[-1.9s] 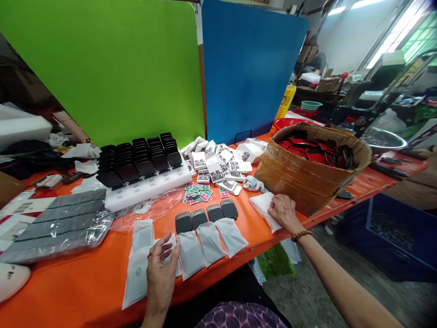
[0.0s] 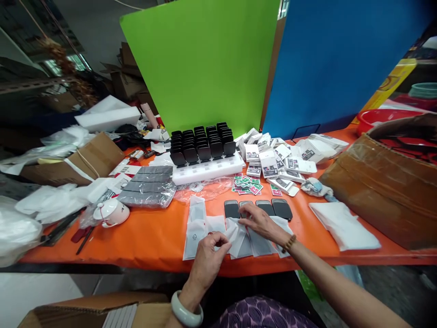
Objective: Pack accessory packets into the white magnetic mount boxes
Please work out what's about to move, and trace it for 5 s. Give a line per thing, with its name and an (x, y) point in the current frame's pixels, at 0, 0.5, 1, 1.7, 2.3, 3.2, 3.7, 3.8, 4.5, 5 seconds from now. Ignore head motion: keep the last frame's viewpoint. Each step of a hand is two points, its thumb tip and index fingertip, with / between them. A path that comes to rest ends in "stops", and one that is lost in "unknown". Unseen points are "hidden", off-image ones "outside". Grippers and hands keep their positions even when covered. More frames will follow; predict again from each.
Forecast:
frosted plastic sleeve: (231, 234) (234, 244) (241, 246) (254, 254) (258, 248) (212, 205) stops
black mount plate: (231, 209) (230, 209) (240, 222) (246, 228) (257, 252) hidden hidden hidden hidden hidden
left hand: (230, 244)/(230, 249) (228, 247)/(232, 250) (236, 248)/(240, 254) (245, 243)/(238, 248) (251, 244)/(247, 251) (190, 237)/(189, 235) (202, 236)/(201, 233) (207, 235)/(204, 232) (255, 230)/(246, 228) (272, 233)/(265, 232)
right hand: (240, 220)/(240, 216) (233, 210)/(233, 204) (247, 219)/(249, 206) (264, 243)/(266, 237) (270, 238)/(275, 242) (210, 200)/(216, 198) (217, 205)/(217, 199) (226, 205)/(225, 197) (348, 216)/(342, 216) (352, 221)/(351, 225)

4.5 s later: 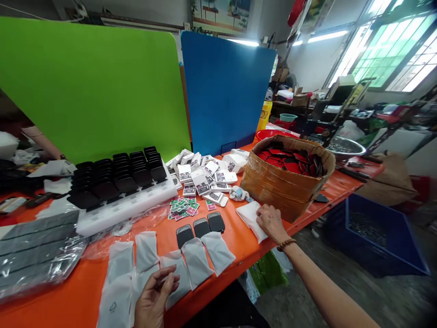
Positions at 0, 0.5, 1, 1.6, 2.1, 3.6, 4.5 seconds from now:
frosted plastic sleeve: hidden (249, 217) (199, 282) (192, 298) (179, 283) (174, 298) (177, 301)
frosted plastic sleeve: hidden hidden hidden (196, 327) (221, 262) (213, 261) (213, 261)
left hand: (176, 274)/(174, 271) (196, 267)/(196, 265) (188, 266)/(197, 267) (186, 270)/(185, 273) (177, 276)/(173, 278) (173, 296)/(174, 301) (171, 300)/(175, 298)
right hand: (260, 217)/(257, 217) (256, 224)/(256, 228) (200, 268)/(203, 252) (184, 264)/(191, 263) (208, 242)/(215, 240) (187, 248)/(189, 245) (188, 248)/(183, 233)

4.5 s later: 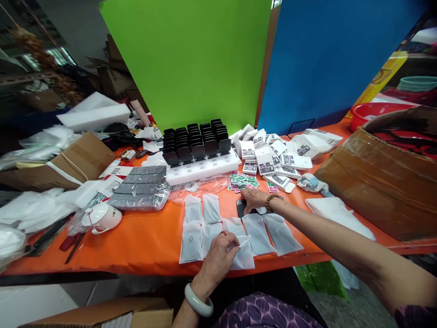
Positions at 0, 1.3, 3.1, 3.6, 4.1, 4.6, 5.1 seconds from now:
frosted plastic sleeve: (242, 252) (258, 269) (229, 205) stops
black mount plate: (242, 208) (260, 241) hidden hidden hidden hidden hidden
frosted plastic sleeve: (283, 234) hidden hidden hidden (264, 254) (269, 263) (265, 256)
left hand: (237, 249)/(241, 250) (259, 261)/(255, 264) (214, 233)/(210, 229) (237, 231)/(236, 229) (261, 242)/(247, 242) (258, 236)/(253, 245) (256, 251)/(258, 255)
right hand: (247, 215)/(242, 201) (263, 245)/(258, 231) (227, 200)/(230, 194) (242, 203)/(241, 202) (262, 232)/(259, 222) (267, 235)/(267, 235) (269, 210)/(266, 205)

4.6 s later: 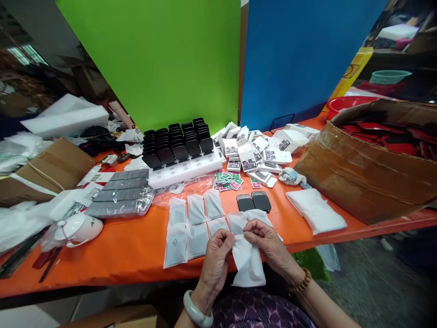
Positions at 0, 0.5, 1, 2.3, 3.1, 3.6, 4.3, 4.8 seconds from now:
frosted plastic sleeve: (247, 261) (246, 253) (247, 252) (242, 273) (246, 262) (242, 241) (232, 198) (234, 197)
black mount plate: (245, 202) (245, 202) (245, 202) (252, 234) (244, 231) (243, 247) hidden hidden
left hand: (235, 236)/(232, 244) (236, 250)/(239, 253) (239, 249)/(241, 253) (246, 254)/(247, 260) (245, 245)/(241, 251) (238, 236)/(234, 242) (220, 231)/(216, 226) (228, 230)/(222, 226)
right hand: (244, 234)/(246, 233) (251, 207)/(248, 202) (247, 209)/(243, 196) (245, 229)/(244, 223) (256, 240)/(263, 242) (244, 248)/(245, 230) (230, 199)/(231, 190) (300, 196)/(296, 198)

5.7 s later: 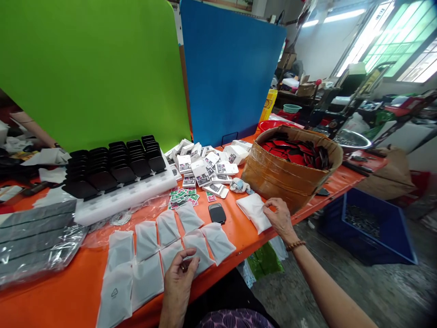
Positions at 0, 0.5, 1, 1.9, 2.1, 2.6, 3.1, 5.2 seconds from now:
frosted plastic sleeve: (257, 210) (265, 208) (211, 268) (216, 294) (207, 281) (211, 276) (215, 278) hidden
black mount plate: (217, 213) (217, 213) (217, 213) (217, 213) (217, 213) (215, 215) (216, 224) hidden
left hand: (199, 257)/(195, 252) (207, 255)/(204, 251) (205, 249)/(211, 260) (208, 270)/(205, 276) (203, 272)/(206, 279) (208, 272)/(210, 280) (211, 273)/(213, 282) (195, 225)/(199, 221)
right hand: (266, 208)/(266, 209) (270, 205)/(269, 207) (217, 254)/(217, 241) (210, 265)/(224, 278) (219, 233)/(219, 233) (222, 223)/(217, 210) (218, 215)/(220, 208) unknown

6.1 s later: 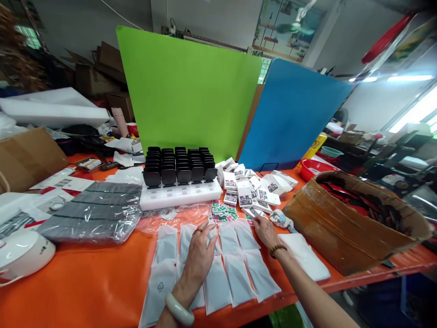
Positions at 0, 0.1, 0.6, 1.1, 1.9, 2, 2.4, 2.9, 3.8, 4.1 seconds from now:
bunch of green and pink accessory packets: (223, 213) (223, 213) (223, 213) (223, 213) (227, 210) (229, 210) (231, 227) (225, 250) (209, 238) (226, 243)
left hand: (214, 236)/(217, 226) (209, 237)/(212, 227) (200, 238)/(202, 230) (217, 226)/(218, 216) (221, 226)/(225, 222) (222, 220)/(225, 219) (219, 203)/(237, 217) (225, 230)/(227, 232) (214, 230)/(212, 231) (230, 231)/(229, 230)
right hand: (255, 221)/(253, 224) (252, 221)/(251, 223) (251, 220)/(251, 217) (233, 210)/(237, 210) (235, 205)/(240, 200) (238, 201)/(243, 198) (240, 227)/(236, 216) (227, 232)/(223, 233) (228, 204)/(233, 202) (233, 231)/(234, 226)

